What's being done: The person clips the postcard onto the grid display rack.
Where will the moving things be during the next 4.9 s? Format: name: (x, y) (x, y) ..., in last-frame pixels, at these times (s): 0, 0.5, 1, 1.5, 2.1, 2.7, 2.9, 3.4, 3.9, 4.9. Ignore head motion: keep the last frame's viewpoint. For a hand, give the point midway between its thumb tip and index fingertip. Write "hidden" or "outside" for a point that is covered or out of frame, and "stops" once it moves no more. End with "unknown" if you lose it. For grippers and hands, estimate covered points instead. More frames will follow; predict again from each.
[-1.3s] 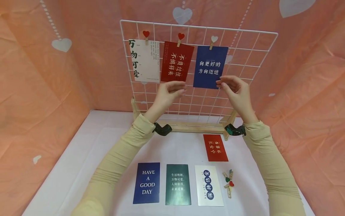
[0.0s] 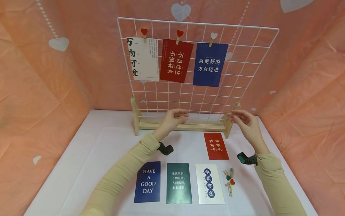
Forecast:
left hand: (186, 115) (192, 128) (196, 136) (196, 138) (199, 136) (202, 134) (202, 134) (204, 135) (204, 136) (204, 137)
right hand: (230, 115) (233, 135) (237, 154) (234, 162) (231, 165) stops

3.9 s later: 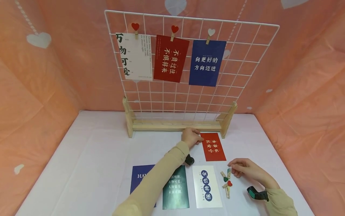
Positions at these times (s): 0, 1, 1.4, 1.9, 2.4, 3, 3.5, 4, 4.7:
red postcard with 多喜乐长安宁 text: (213, 146) (213, 149) (213, 150) (213, 151) (213, 152) (214, 149) (211, 140) (202, 135) (197, 137)
left hand: (200, 137) (200, 138) (200, 139) (201, 139) (202, 140) (201, 138) (197, 132) (190, 126) (185, 127)

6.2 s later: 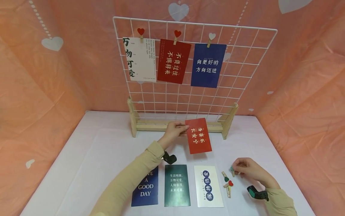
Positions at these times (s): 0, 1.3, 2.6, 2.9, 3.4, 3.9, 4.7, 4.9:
red postcard with 多喜乐长安宁 text: (198, 136) (205, 127) (215, 117) (220, 113) (228, 103) (234, 91) (233, 75) (235, 73)
wooden clip with teal heart: (232, 171) (235, 152) (238, 128) (242, 120) (246, 103) (249, 85) (250, 57) (253, 48)
left hand: (186, 126) (193, 117) (204, 106) (208, 102) (215, 93) (221, 81) (223, 63) (224, 61)
right hand: (230, 169) (233, 150) (237, 127) (242, 118) (245, 101) (249, 82) (251, 52) (253, 44)

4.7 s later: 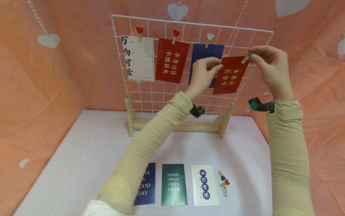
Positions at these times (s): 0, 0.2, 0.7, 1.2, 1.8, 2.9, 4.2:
red postcard with 多喜乐长安宁 text: (231, 76) (233, 73) (234, 69) stops
wooden clip with teal heart: (247, 58) (250, 49) (251, 44) (251, 42) (249, 43) (244, 46) (245, 43)
left hand: (221, 64) (222, 61) (224, 56) (226, 54) (227, 54) (225, 55) (218, 71)
right hand: (248, 53) (250, 45) (252, 38) (252, 37) (250, 38) (244, 38) (256, 40)

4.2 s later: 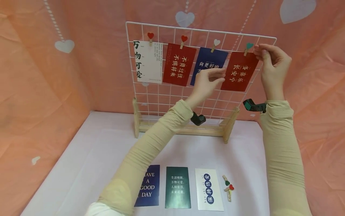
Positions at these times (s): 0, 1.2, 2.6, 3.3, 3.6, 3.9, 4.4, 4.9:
left hand: (223, 74) (174, 105) (139, 135) (133, 151) (133, 152) (134, 155) (135, 158) (138, 159)
right hand: (259, 46) (252, 87) (240, 134) (231, 160) (230, 165) (228, 169) (226, 172) (224, 173)

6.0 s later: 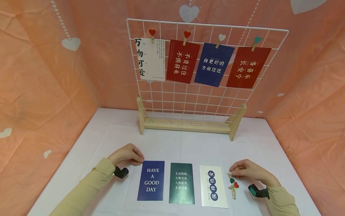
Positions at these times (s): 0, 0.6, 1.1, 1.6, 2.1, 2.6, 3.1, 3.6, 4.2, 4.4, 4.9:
blue HAVE A GOOD DAY postcard: (151, 180) (151, 180) (152, 173) (152, 170) (152, 170) (152, 170) (152, 170) (151, 167) (152, 158) (154, 154) (154, 150)
wooden clip with dark green heart: (231, 178) (231, 178) (231, 178) (231, 178) (231, 179) (231, 175) (230, 174) (231, 171) (229, 157) (225, 152) (218, 147)
left hand: (141, 162) (141, 163) (142, 156) (143, 153) (143, 154) (143, 154) (143, 155) (142, 152) (142, 145) (142, 141) (143, 138)
right hand: (229, 173) (228, 174) (229, 176) (228, 177) (228, 177) (227, 174) (229, 175) (230, 173) (228, 158) (223, 154) (217, 147)

